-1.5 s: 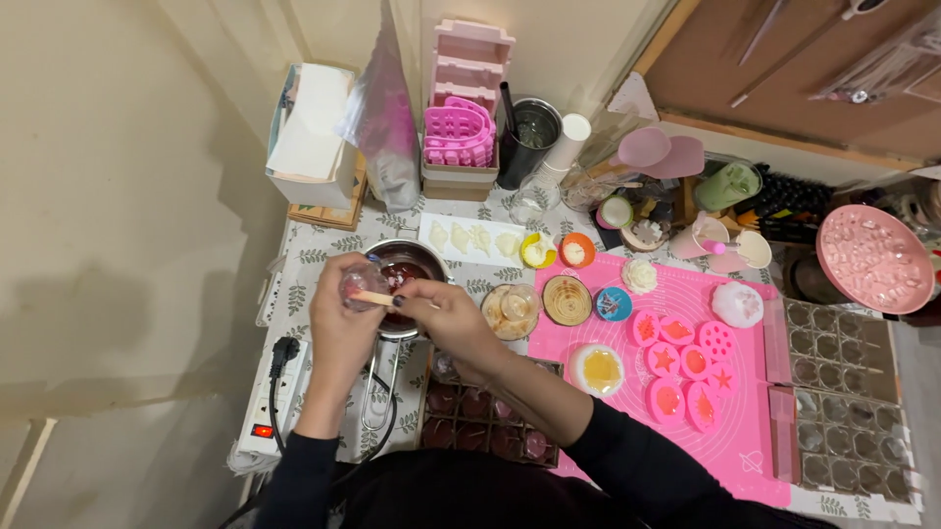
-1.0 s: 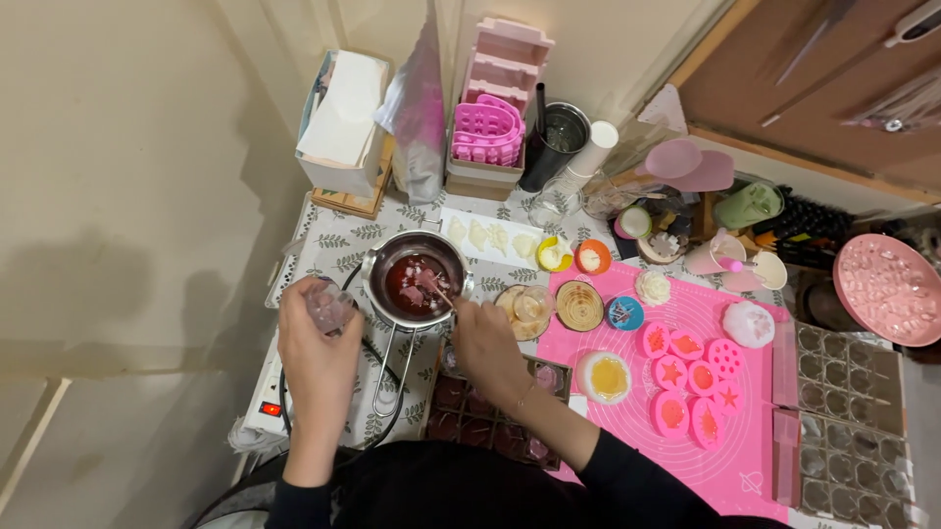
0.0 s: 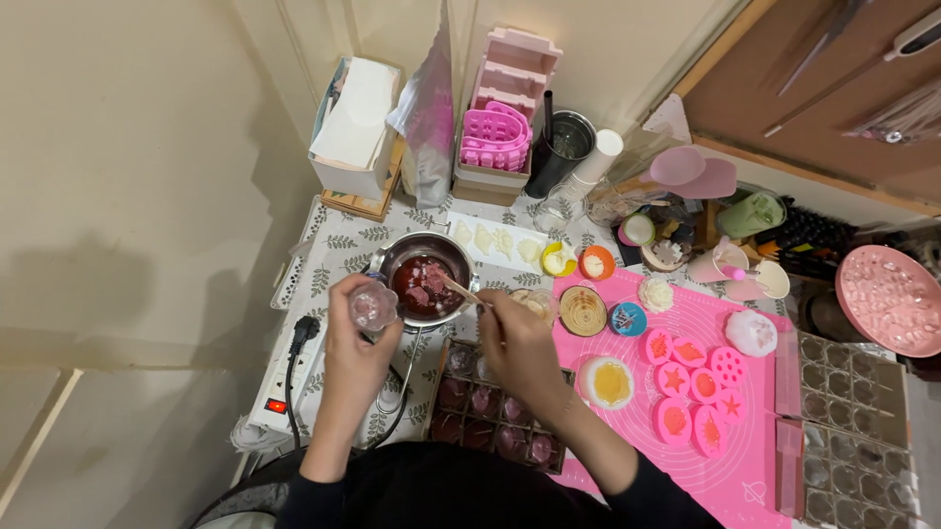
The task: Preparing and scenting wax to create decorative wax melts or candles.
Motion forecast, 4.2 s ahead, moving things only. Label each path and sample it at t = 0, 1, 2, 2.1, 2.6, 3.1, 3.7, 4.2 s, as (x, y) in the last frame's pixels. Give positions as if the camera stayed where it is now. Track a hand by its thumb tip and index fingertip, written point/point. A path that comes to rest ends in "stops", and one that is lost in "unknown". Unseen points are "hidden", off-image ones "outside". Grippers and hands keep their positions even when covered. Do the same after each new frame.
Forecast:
small glass jar with pink wax residue: (372, 306) (328, 283) (573, 340) stops
wooden craft stick: (462, 289) (459, 275) (662, 366) (659, 366) (648, 332) (506, 347) (394, 314) (401, 299)
left hand: (398, 321)/(369, 280) (362, 294)/(322, 263) (579, 359)/(572, 328) (583, 363)/(566, 328) (574, 351)/(565, 324) (508, 360)/(517, 351) (394, 331)/(405, 320) (399, 321)/(410, 312)
right hand: (481, 312)/(479, 302) (482, 301)/(474, 291) (682, 398)/(673, 389) (679, 397)/(667, 388) (671, 362)/(657, 349) (541, 362)/(523, 365) (492, 357)/(488, 344) (520, 313)/(518, 300)

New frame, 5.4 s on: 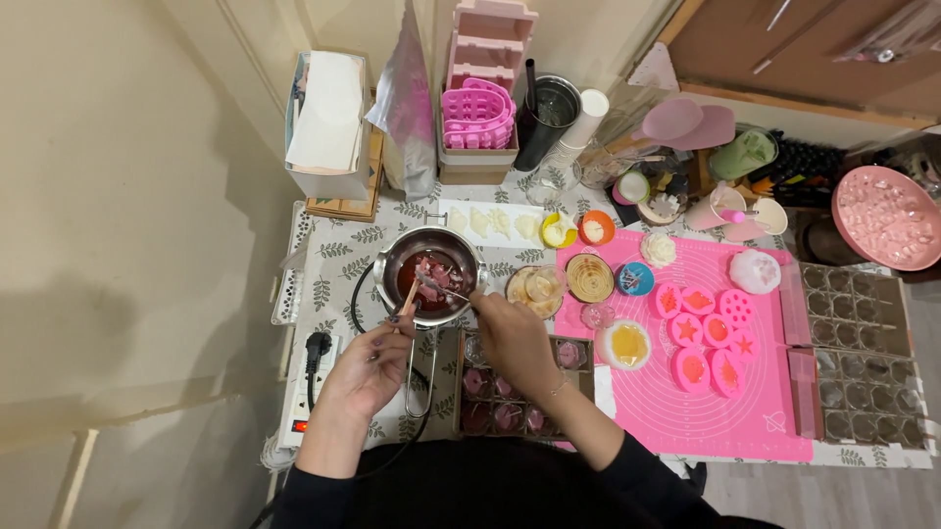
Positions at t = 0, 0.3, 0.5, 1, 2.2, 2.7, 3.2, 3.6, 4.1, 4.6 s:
wooden craft stick: (412, 297) (404, 296) (403, 299) (391, 304) (358, 317) (382, 309) (381, 301) (371, 330) (501, 376) (568, 322)
metal spoon: (447, 291) (445, 287) (455, 287) (451, 280) (440, 287) (453, 287) (485, 282) (470, 280) (499, 262) (639, 295)
left hand: (394, 323)/(412, 308) (377, 333)/(401, 315) (372, 340)/(395, 321) (364, 339)/(384, 328) (345, 336)/(353, 327) (364, 335)/(376, 325) (369, 332)/(376, 321) (368, 376)/(369, 359) (475, 408)/(478, 403) (546, 342)/(545, 345)
right hand: (482, 316)/(474, 298) (478, 310)/(471, 294) (481, 304)/(475, 294) (474, 312)/(471, 297) (461, 322)/(465, 306) (470, 318)/(455, 319) (518, 309)/(517, 296) (492, 289)/(486, 283) (548, 273)/(535, 270) (683, 317)/(671, 309)

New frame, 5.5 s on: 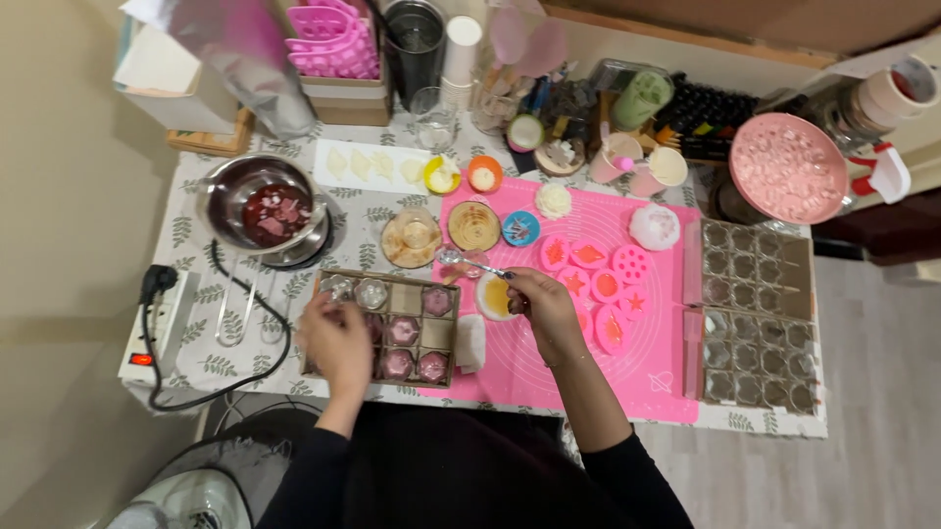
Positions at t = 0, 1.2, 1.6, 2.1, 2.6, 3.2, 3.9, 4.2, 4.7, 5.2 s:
wooden craft stick: (453, 276) (453, 276) (453, 276) (453, 276) (453, 276) (461, 273) (400, 269) (340, 295) (289, 345) (306, 332)
metal spoon: (472, 263) (455, 288) (457, 289) (453, 296) (500, 282) (517, 286) (525, 280) (454, 291) (404, 280) (351, 268)
left hand: (350, 305)/(331, 298) (306, 299)/(307, 280) (300, 295)/(300, 281) (306, 288)/(315, 276) (419, 337)/(406, 306) (453, 291)/(442, 268) (374, 295)/(372, 283) (315, 331)/(313, 319) (271, 386)/(268, 380) (279, 367)/(278, 362)
right hand: (516, 281)/(505, 277) (499, 301)/(487, 299) (499, 304)/(487, 302) (495, 307)/(482, 305) (535, 303)/(525, 297) (550, 309)/(541, 303) (559, 304)/(550, 297) (493, 302)/(483, 297) (361, 291)/(361, 286) (444, 255)/(446, 247)

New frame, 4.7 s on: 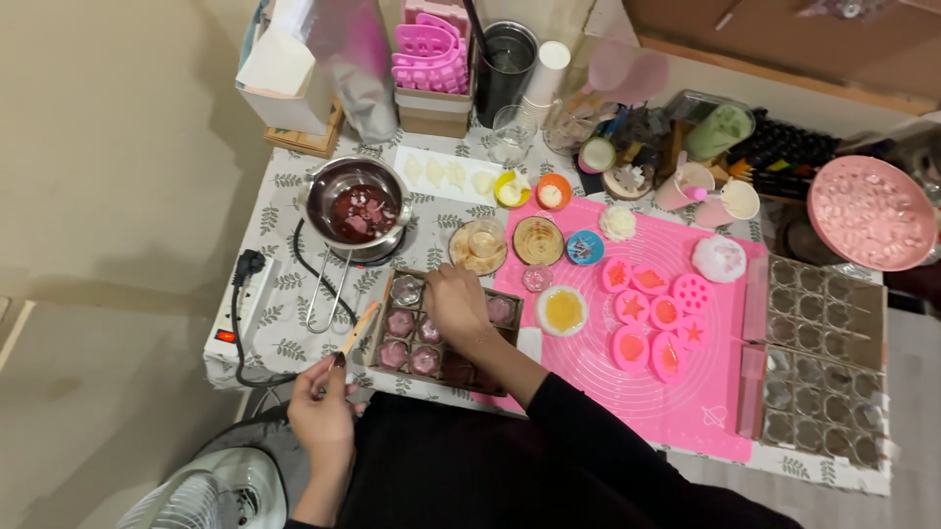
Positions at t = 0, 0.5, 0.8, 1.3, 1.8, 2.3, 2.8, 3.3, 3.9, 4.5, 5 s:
small glass jar with pink wax residue: (535, 278) (533, 277) (533, 277) (471, 306) (466, 300) stops
wooden craft stick: (357, 329) (373, 319) (381, 317) (389, 317) (402, 308) (444, 295) (497, 287) (498, 282) (494, 305) (477, 296) (475, 301)
metal spoon: (473, 280) (426, 263) stops
white folded tissue: (529, 345) (529, 345) (529, 345) (527, 347) (525, 348) (523, 350) (511, 292) (516, 269) (527, 266) (504, 266) (509, 256)
left hand: (338, 365)/(334, 360) (347, 349)/(344, 344) (353, 347)/(351, 339) (357, 348)/(356, 340) (369, 338)/(371, 327) (416, 334)/(420, 321) (459, 327)/(470, 316) (462, 324)/(467, 314) (460, 346)/(462, 347) (445, 336)/(451, 341) (452, 330)/(461, 333)
right hand: (429, 286)/(429, 282) (510, 261)/(512, 254) (529, 289)/(551, 260) (464, 318)/(478, 293) (488, 329)/(496, 294) (526, 360)/(543, 340) (515, 305)/(511, 318) (531, 287)/(509, 271) (533, 267)/(524, 277) (512, 281)/(491, 270) (501, 270)/(487, 266)

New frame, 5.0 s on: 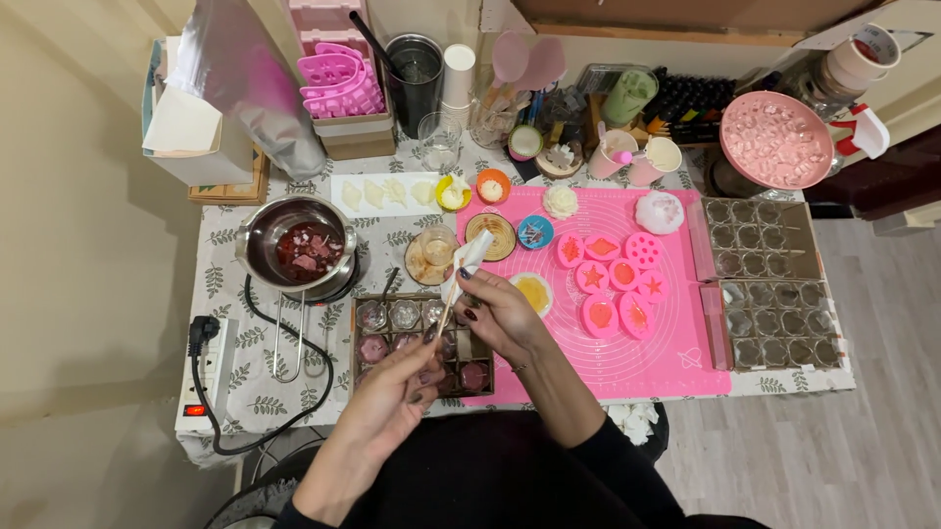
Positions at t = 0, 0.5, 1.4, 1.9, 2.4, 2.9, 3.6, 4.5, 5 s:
wooden craft stick: (445, 313) (395, 329) (451, 301) (466, 305) (446, 254) (450, 240) stops
white folded tissue: (468, 262) (559, 285) (523, 343) (520, 348) (516, 357) stops
small glass jar with pink wax: (471, 314) (471, 314) (471, 314) (471, 314) (471, 314) (476, 313) (473, 313) (478, 314) (378, 341)
left hand: (430, 347)/(441, 347) (380, 358)/(384, 369) (447, 350)/(452, 339) (458, 348)/(461, 348) (405, 371)/(410, 372) (404, 377)/(404, 361) (418, 387)/(417, 366) (429, 379)/(421, 343) (401, 351)/(380, 318)
right hand: (463, 277)/(449, 276) (558, 301)/(551, 284) (535, 354)/(542, 342) (475, 333)/(462, 328) (463, 242)/(467, 240) (484, 314)/(490, 300) (470, 318)/(490, 310) (464, 322)/(486, 304) (453, 243)/(457, 233)

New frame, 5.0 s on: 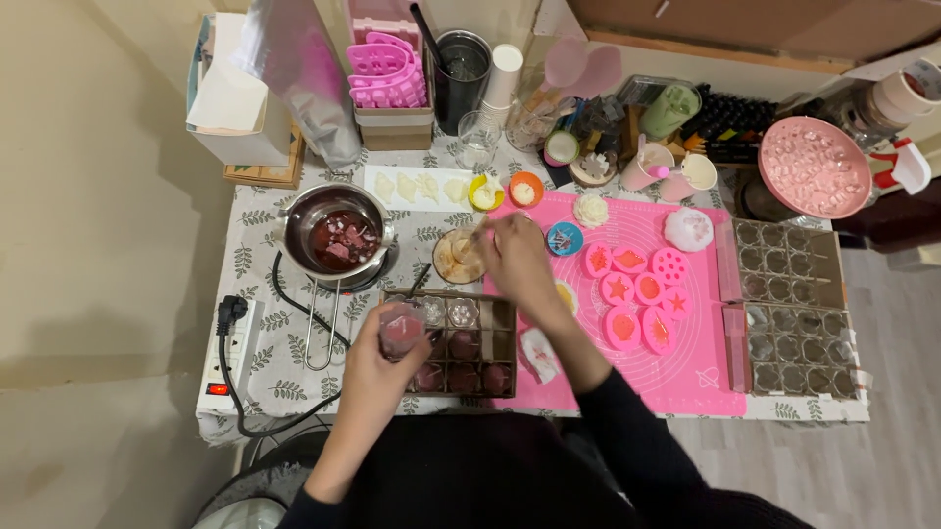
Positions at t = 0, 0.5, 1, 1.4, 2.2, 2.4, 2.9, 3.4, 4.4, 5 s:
wooden craft stick: (473, 240) (484, 247) (448, 289) (435, 295) (427, 305) (431, 307) (427, 306) (438, 297) (436, 297) (382, 243)
small glass jar with pink wax: (400, 329) (388, 308) (402, 292) (398, 302) (410, 303) (414, 303) (410, 299) (422, 297) (398, 297) (299, 308)
left hand: (425, 341)/(404, 307) (422, 313)/(392, 286) (433, 298)/(408, 269) (429, 306)/(405, 275) (439, 309)/(416, 278) (441, 309)/(422, 278) (439, 308)/(421, 275) (449, 315)/(438, 282) (425, 320)/(415, 282) (325, 316)/(297, 289)
right hand: (481, 237)/(485, 228) (497, 232)/(501, 227) (490, 297)/(477, 279) (451, 302)/(456, 291) (444, 322)/(457, 326) (442, 323)/(455, 327) (439, 325)/(441, 316) (455, 304)/(456, 306) (444, 296)/(440, 298) (384, 239)/(388, 240)

